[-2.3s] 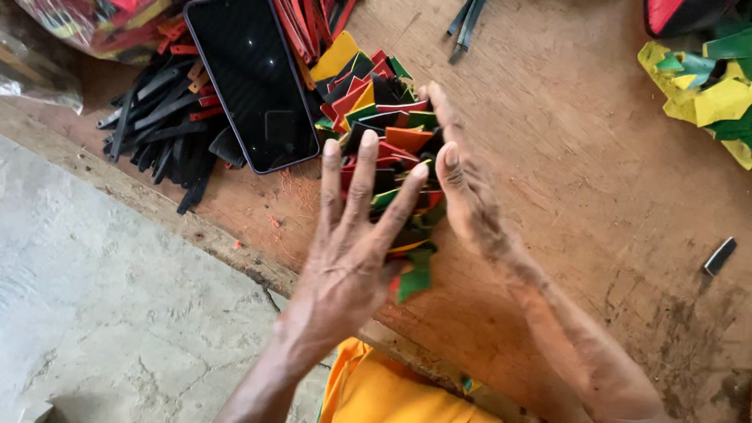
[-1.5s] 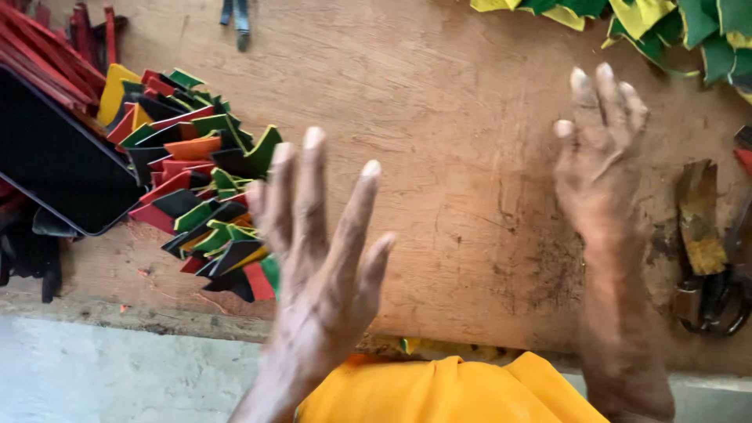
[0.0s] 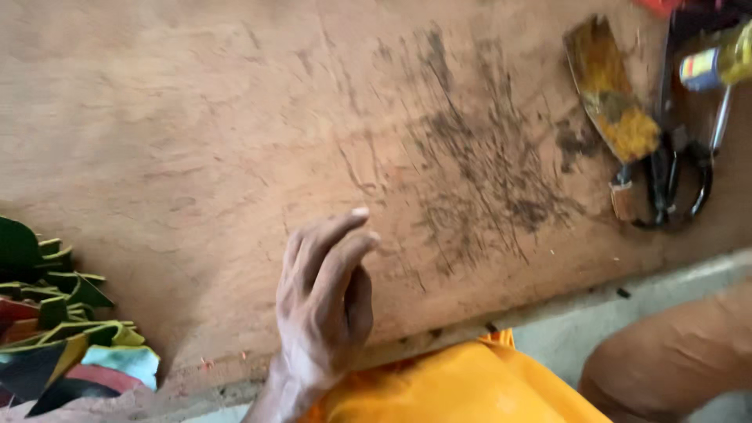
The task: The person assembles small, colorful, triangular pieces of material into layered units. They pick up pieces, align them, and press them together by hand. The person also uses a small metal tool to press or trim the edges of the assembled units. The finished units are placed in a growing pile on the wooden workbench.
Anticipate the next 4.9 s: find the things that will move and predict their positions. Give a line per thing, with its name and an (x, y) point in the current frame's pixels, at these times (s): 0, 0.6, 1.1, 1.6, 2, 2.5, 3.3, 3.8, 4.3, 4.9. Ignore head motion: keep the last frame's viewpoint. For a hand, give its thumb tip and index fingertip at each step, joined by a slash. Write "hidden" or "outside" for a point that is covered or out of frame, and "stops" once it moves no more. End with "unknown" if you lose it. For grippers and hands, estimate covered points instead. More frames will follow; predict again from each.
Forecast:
small black leather strip: hidden outside (678, 90) (633, 92) (711, 37) outside outside hidden hidden hidden
rusty flat metal blade: (611, 92) (611, 92) (606, 90) (608, 101) (633, 102) (610, 84) outside outside stops
scissors with wrapped handles: (667, 147) (667, 147) (667, 147) (663, 146) (647, 146) (713, 212) (734, 50) outside outside outside
glue bottle with yellow label: (719, 61) (719, 61) (719, 61) (719, 61) (719, 61) (719, 61) (719, 61) (719, 61) (719, 61) outside
ballpoint pen: (720, 118) (720, 118) (720, 118) (720, 118) (720, 118) (720, 118) (720, 118) (720, 118) (720, 118) outside
left hand: (350, 263)/(367, 240) (439, 205)/(465, 179) (581, 169)/(586, 103) (570, 128)/(559, 111) (605, 73)/(601, 70) (518, 57)/(518, 28) outside outside outside (751, 51)/outside
right hand: (747, 176)/outside outside (635, 148)/(657, 120) (636, 171)/(709, 133) (587, 199)/(685, 130) (658, 258)/(710, 186) (601, 117)/(714, 43) (605, 71)/outside (650, 126)/(705, 91) (726, 159)/(750, 147)

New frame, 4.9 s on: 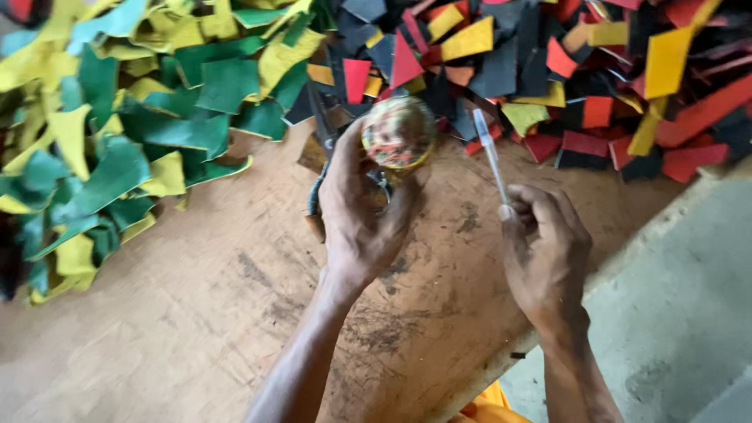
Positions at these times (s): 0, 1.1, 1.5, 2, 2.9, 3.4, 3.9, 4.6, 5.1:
glue bottle with yellow label: (397, 139) (428, 159) (415, 185) stops
ballpoint pen: (491, 159) (423, 113) (406, 148) stops
handful of red, black and yellow leather scraps: hidden hidden hidden (572, 69) (538, 91) (524, 155) (528, 127) (480, 269) (298, 333)
left hand: (414, 172)/(381, 118) (448, 188)/(395, 132) (487, 265)/(461, 194) (563, 94)/(552, 5) (535, 129)/(523, 77) (516, 194)/(513, 142) (521, 162)/(538, 112) (475, 357)/(505, 329) (333, 379)/(271, 337)
right hand: (507, 204)/(513, 188) (461, 192)/(459, 152) (523, 191)/(555, 144) (610, 66)/outside (537, 103)/(533, 74) (524, 174)/(529, 141) (542, 124)/(558, 90) (409, 329)/(409, 288) (342, 361)/(299, 315)

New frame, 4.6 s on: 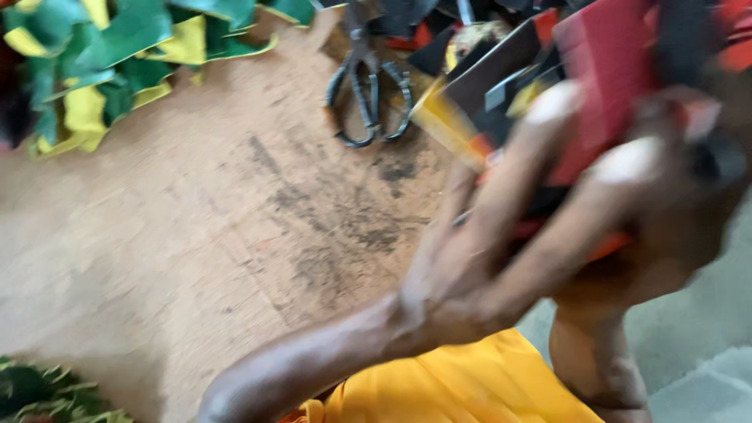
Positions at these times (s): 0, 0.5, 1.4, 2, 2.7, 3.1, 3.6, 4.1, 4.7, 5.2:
glue bottle with yellow label: (472, 47) (472, 47) (472, 47) (472, 47) (481, 102) (438, 113) stops
handful of red, black and yellow leather scraps: (564, 118) (326, 203) (336, 228) (336, 228) (326, 236) (311, 221) (259, 241) stops
dark red leather piece: hidden (258, 98) (258, 98) (243, 100) hidden hidden hidden hidden hidden hidden
few red and black leather pieces: hidden hidden hidden hidden hidden (401, 199) (429, 195) (427, 218) (335, 140) hidden
left hand: (517, 232)/(576, 183) (350, 258)/(301, 196) (268, 149)/(245, 116) (236, 107)/(231, 80) (329, 174)/(322, 160) (354, 238)/(330, 191) (304, 206)/(304, 188) (304, 207)/(294, 174) (276, 185)/(268, 161) (334, 203)/(310, 162)
right hand: (462, 180)/(483, 119) (363, 241)/(332, 178) (352, 240)/(359, 179) (366, 168)/(359, 150) (475, 118)/(503, 62) (412, 208)/(417, 156) (436, 194)/(433, 180) (430, 232)/(434, 209) (358, 116)/(378, 80) (385, 123)/(380, 81)

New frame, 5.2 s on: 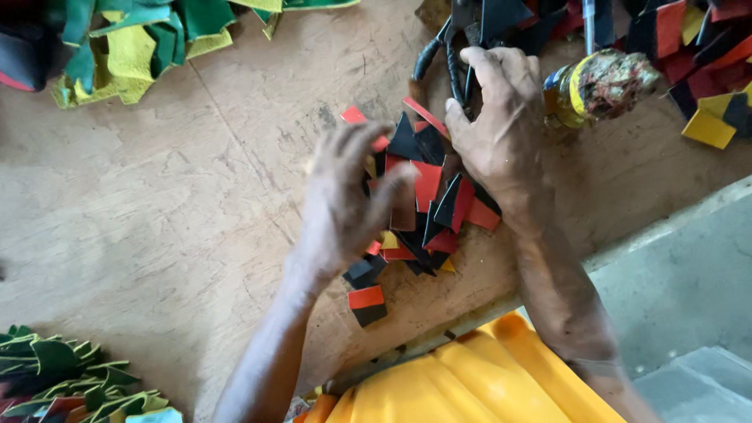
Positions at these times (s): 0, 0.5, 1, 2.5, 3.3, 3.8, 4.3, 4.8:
scissors with wrapped handles: (463, 33) (450, 82) stops
small bunch of red and black leather pieces: hidden hidden (427, 167) (406, 179) (433, 159) (460, 106) hidden hidden
small stack of red, black and yellow leather pieces: hidden hidden hidden hidden hidden hidden (416, 218) (410, 199)
left hand: (405, 178)/(384, 130) (396, 166)/(382, 152) (400, 166)/(400, 159) (395, 246)/(389, 208) (409, 162)/(418, 139) (370, 157)/(368, 135) (354, 173)/(358, 160) (349, 265)/(359, 230)
right hand: (456, 101)/(469, 54) (416, 202)/(433, 165) (429, 168)/(436, 152) (411, 197)/(391, 166) (432, 180)/(437, 148) (482, 124)/(462, 97) (418, 231)/(419, 203) (410, 208)/(413, 182)

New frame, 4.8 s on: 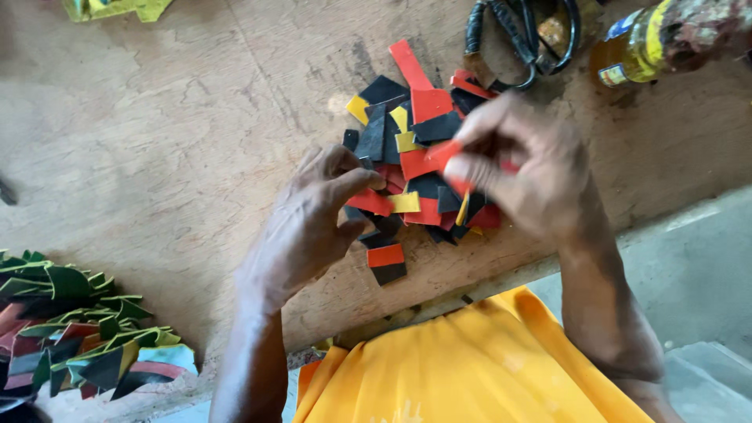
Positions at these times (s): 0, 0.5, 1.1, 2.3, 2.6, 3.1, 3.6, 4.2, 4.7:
small stack of red, black and yellow leather pieces: (444, 156) (400, 203) (389, 198) (365, 194) (470, 108) (461, 118) (613, 82) (602, 82) (532, 101)
left hand: (364, 224)/(380, 186) (335, 180)/(326, 169) (339, 229)/(328, 218) (348, 182)/(343, 170) (370, 156)/(342, 123) (403, 129)/(403, 109) (435, 136)/(438, 103) (462, 154)/(463, 136) (489, 135)/(469, 130)
right hand: (443, 167)/(450, 137) (400, 211)/(406, 193) (400, 210)/(400, 198) (365, 219)/(367, 195) (463, 122)/(496, 84) (470, 145)/(496, 82) (630, 104)/(625, 44) (615, 121)/(645, 63) (543, 120)/(552, 85)

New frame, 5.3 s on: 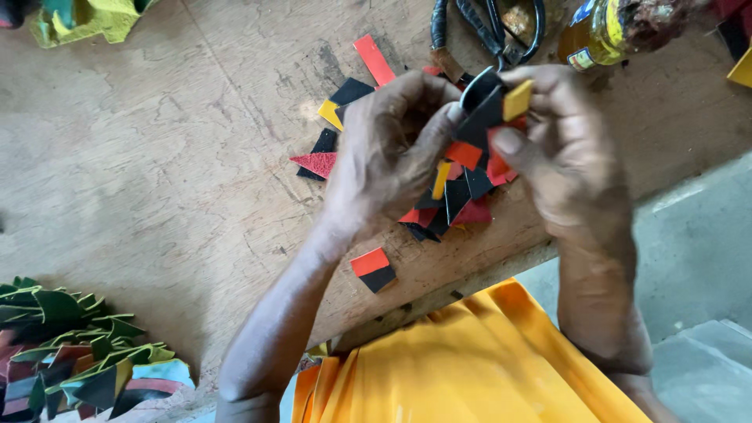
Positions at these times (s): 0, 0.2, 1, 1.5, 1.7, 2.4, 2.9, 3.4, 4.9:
handful of red, black and yellow leather scraps: (435, 176) (435, 176) (435, 176) (435, 176) (435, 176) (417, 162) (412, 178) (412, 185) (406, 187)
small stack of red, black and yellow leather pieces: (488, 115) (480, 114) (443, 161) (426, 120) (434, 155) hidden hidden hidden hidden
thin red strip with yellow tip: (455, 90) (455, 90) (455, 90) (455, 90) (455, 90) (455, 90) (455, 90) (470, 117) hidden
left hand: (453, 107)/(452, 110) (442, 124)/(450, 112) (381, 201)/(377, 166) (428, 138)/(421, 89) (414, 158)/(407, 112) (429, 190)/(429, 116) (436, 156)/(431, 121) (435, 137)/(438, 110) (407, 168)/(395, 115)
right hand: (502, 128)/(511, 82) (492, 128)/(500, 93) (457, 160)/(452, 116) (444, 154)/(437, 90) (439, 174)/(421, 131) (538, 136)/(549, 104) (492, 146)/(498, 112) (508, 111)/(519, 114) (447, 127)/(457, 100)

